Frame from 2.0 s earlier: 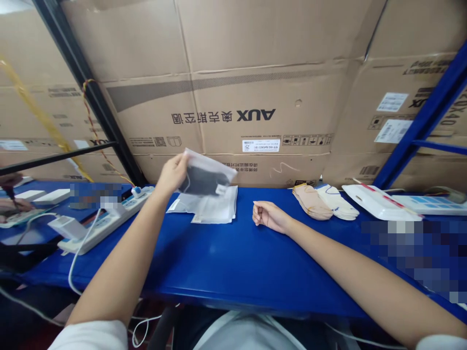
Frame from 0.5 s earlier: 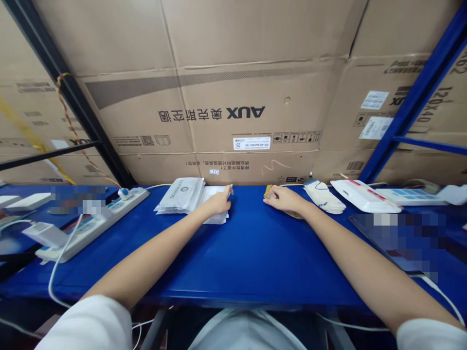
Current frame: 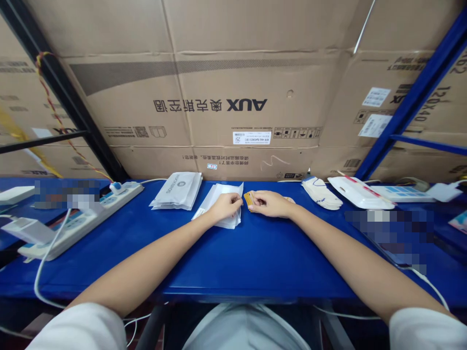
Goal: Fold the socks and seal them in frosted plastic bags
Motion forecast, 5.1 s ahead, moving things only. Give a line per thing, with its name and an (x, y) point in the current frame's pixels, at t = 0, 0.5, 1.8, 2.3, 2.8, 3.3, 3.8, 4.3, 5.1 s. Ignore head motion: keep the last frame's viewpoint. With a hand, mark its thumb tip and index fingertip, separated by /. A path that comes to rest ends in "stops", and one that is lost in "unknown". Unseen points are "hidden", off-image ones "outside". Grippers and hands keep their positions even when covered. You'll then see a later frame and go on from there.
stack of beige socks with yellow trim: (271, 204) (272, 204) (271, 204) (271, 204) (269, 220) (260, 214) (258, 219) (258, 222) (257, 215)
left hand: (241, 203)/(242, 207) (242, 207)/(243, 209) (242, 207)/(242, 210) (247, 205)/(242, 210) (251, 207)/(244, 210) (245, 196)/(250, 190) (246, 192)/(252, 194) (249, 195)/(257, 192) (239, 199)/(232, 207)
right hand: (250, 208)/(259, 207) (250, 205)/(255, 206) (250, 209)/(252, 204) (252, 202)/(256, 202) (255, 206)/(262, 204) (250, 196)/(249, 195) (246, 196)/(246, 202) (249, 187)/(242, 200) (253, 186)/(247, 190)

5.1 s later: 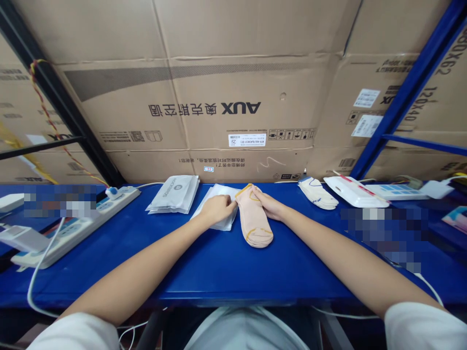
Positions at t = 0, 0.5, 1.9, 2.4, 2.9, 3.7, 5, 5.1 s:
stack of beige socks with yellow trim: (253, 217) (251, 220) (251, 230) (242, 218) (253, 223) (239, 204) (245, 187) (245, 188)
frosted plastic zip bag: (217, 203) (217, 203) (234, 193) (242, 180) (250, 187) (231, 175) (245, 183) (245, 184)
left hand: (235, 201)/(229, 209) (243, 204)/(248, 204) (248, 204)/(243, 208) (231, 181)/(226, 175) (251, 197)/(249, 184) (230, 180)/(236, 180) (255, 208)/(257, 211) (257, 213)/(258, 218)
right hand: (249, 188)/(244, 192) (244, 198)/(240, 198) (244, 207)/(249, 210) (247, 191)/(245, 184) (252, 187)/(250, 178) (238, 206)/(235, 213) (249, 188)/(247, 187) (246, 192)/(244, 186)

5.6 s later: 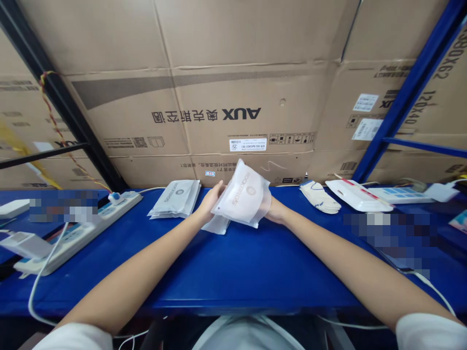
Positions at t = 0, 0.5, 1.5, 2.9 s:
stack of beige socks with yellow trim: (243, 198) (248, 212) (250, 213) (247, 216)
frosted plastic zip bag: (243, 195) (249, 208) (250, 210) (248, 213)
left hand: (229, 183)/(236, 192) (249, 199)/(247, 200) (250, 202)/(247, 196) (243, 193)/(246, 197)
right hand: (248, 207)/(241, 190) (243, 205)/(238, 203) (250, 194)/(249, 193) (245, 199)/(239, 197)

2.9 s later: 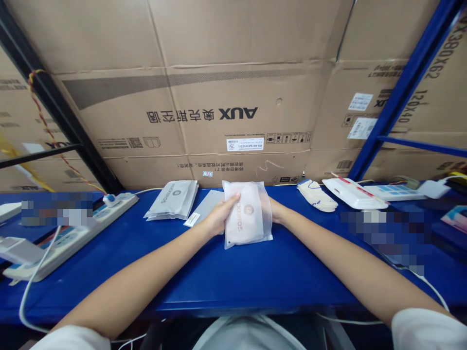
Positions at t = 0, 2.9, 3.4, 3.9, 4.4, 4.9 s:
stack of beige socks with yellow trim: (246, 216) (254, 207) (253, 209) (254, 207) (242, 206) (244, 214)
frosted plastic zip bag: (247, 213) (254, 207) (253, 209) (254, 207) (243, 200) (244, 210)
left hand: (242, 193)/(245, 197) (265, 243)/(267, 210) (262, 239)/(267, 210) (257, 226)/(265, 209) (219, 182)/(226, 186) (235, 199)/(227, 196)
right hand: (243, 199)/(237, 197) (246, 219)/(238, 208) (245, 226)/(237, 212) (249, 217)/(243, 210) (257, 186)/(257, 191) (266, 186)/(261, 196)

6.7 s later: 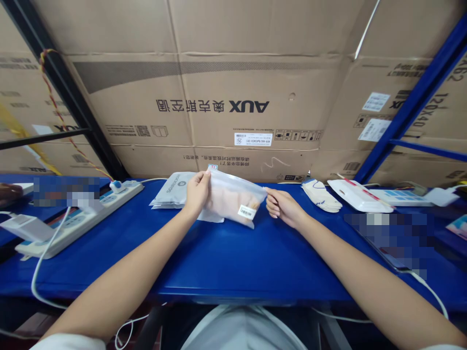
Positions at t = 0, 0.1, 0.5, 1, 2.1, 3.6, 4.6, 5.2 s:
stack of beige socks with yellow trim: (232, 202) (232, 188) (255, 205) (253, 204) (210, 188) (201, 193) stops
frosted plastic zip bag: (233, 197) (233, 185) (256, 204) (252, 203) (210, 188) (202, 193) stops
frosted plastic zip bag: (209, 213) (209, 213) (209, 213) (209, 213) (255, 215) hidden hidden (237, 210)
stack of white socks with blue trim: (321, 196) (321, 196) (321, 196) (321, 196) (321, 196) (292, 204) (284, 217) (283, 218)
left hand: (210, 170)/(212, 179) (211, 172)/(216, 179) (243, 206)/(247, 202) (236, 189)/(244, 200) (220, 200)/(217, 189) unknown
right hand: (265, 188)/(275, 201) (266, 184)/(261, 201) (260, 202)/(253, 197) (258, 199)/(256, 192) (269, 209)/(261, 205) (272, 202)/(282, 204) (263, 204)/(269, 212) (260, 214)/(267, 212)

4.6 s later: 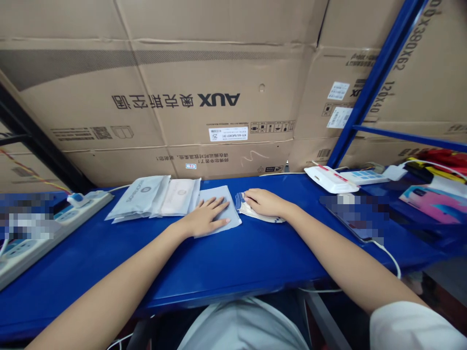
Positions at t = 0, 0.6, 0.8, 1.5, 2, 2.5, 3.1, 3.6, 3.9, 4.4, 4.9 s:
frosted plastic zip bag: hidden (218, 209) (218, 209) (218, 209) (217, 209) (217, 209) (217, 210) (208, 209) stops
stack of white socks with blue trim: (261, 210) (261, 211) (261, 211) (260, 211) (260, 211) (260, 212) (262, 210) (253, 215) (247, 215) (245, 221) (245, 224)
right hand: (244, 200)/(251, 206) (242, 210)/(248, 206) (242, 209)/(246, 206) (243, 214)/(247, 206) (244, 212)/(247, 206) (245, 211)/(247, 206) (251, 197)/(252, 191) (240, 208)/(237, 202) (233, 207)/(232, 199) (229, 207)/(231, 210) (229, 209)/(230, 211)

